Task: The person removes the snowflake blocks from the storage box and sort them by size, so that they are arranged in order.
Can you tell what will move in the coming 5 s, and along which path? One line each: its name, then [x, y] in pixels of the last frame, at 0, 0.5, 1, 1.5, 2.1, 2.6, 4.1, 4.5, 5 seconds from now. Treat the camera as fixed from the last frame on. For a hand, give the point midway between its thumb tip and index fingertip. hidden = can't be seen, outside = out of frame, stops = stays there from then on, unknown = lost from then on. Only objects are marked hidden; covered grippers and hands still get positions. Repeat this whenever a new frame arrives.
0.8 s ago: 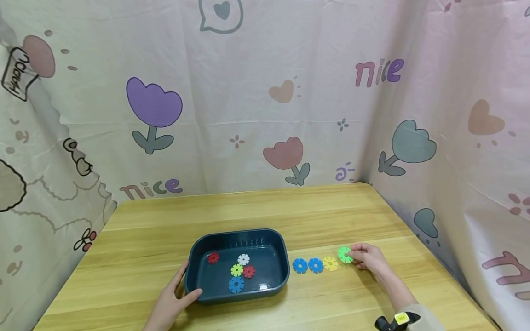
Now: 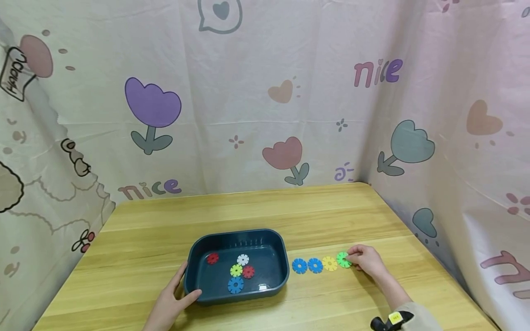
large blue snowflake block: [235, 286] [235, 286] [235, 286] [235, 286] [235, 286] [235, 286] [237, 276] [245, 256] [279, 239]
right hand: [345, 260] [346, 256] [339, 241] [313, 229] [265, 235] [234, 262] [233, 273] [241, 255] [276, 238]

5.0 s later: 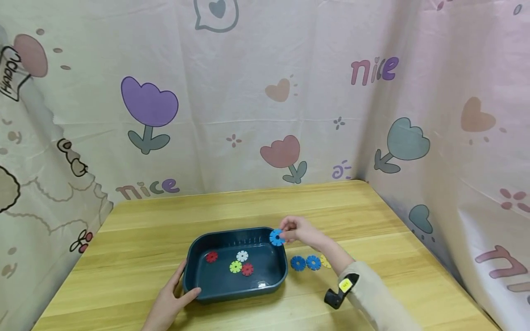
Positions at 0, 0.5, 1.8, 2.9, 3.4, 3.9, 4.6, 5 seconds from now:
large blue snowflake block: [277, 237] [322, 234] [356, 254] stops
right hand: [274, 236] [319, 234] [355, 254] [336, 233] [296, 224] [257, 238] [242, 268] [242, 275]

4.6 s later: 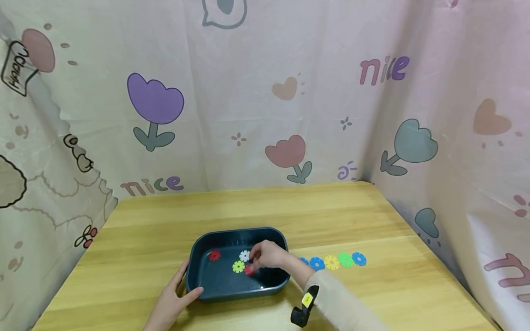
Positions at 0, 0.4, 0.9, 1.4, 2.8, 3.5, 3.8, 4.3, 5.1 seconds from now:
small red snowflake block: [249, 269] [251, 271] [250, 270] [253, 250] [349, 236] [372, 254] stops
right hand: [244, 268] [244, 275] [246, 270] [249, 250] [347, 236] [372, 255] [372, 257] [373, 257] [358, 238]

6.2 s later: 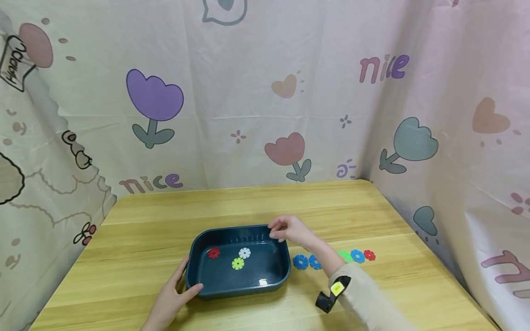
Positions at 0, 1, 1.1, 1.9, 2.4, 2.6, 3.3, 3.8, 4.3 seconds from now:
small white snowflake block: [244, 253] [243, 254] [244, 255] [246, 251] [249, 241] [255, 233] [305, 224] [356, 229] [378, 246]
right hand: [264, 234] [238, 254] [238, 256] [240, 255] [244, 242] [251, 233] [303, 224] [354, 228] [378, 246]

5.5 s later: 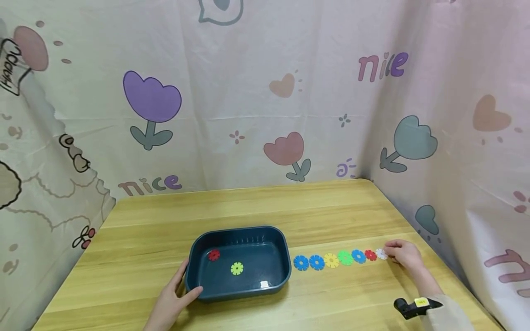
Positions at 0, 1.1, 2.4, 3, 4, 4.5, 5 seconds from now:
small lime-yellow snowflake block: [237, 268] [237, 268] [237, 268] [237, 269] [245, 255] [262, 236] [300, 227]
right hand: [384, 250] [322, 223] [232, 260] [230, 271] [237, 256] [257, 237] [296, 228]

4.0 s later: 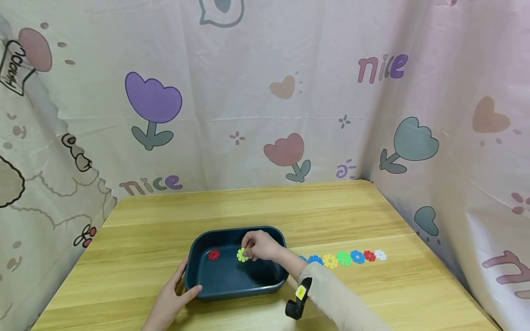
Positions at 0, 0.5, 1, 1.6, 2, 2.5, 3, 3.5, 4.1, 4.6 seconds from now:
small lime-yellow snowflake block: [243, 255] [261, 236] [298, 227] [359, 236] [385, 244] [391, 251] stops
right hand: [237, 256] [256, 237] [295, 228] [357, 236] [383, 245] [393, 252] [393, 254] [390, 244] [348, 222] [303, 218]

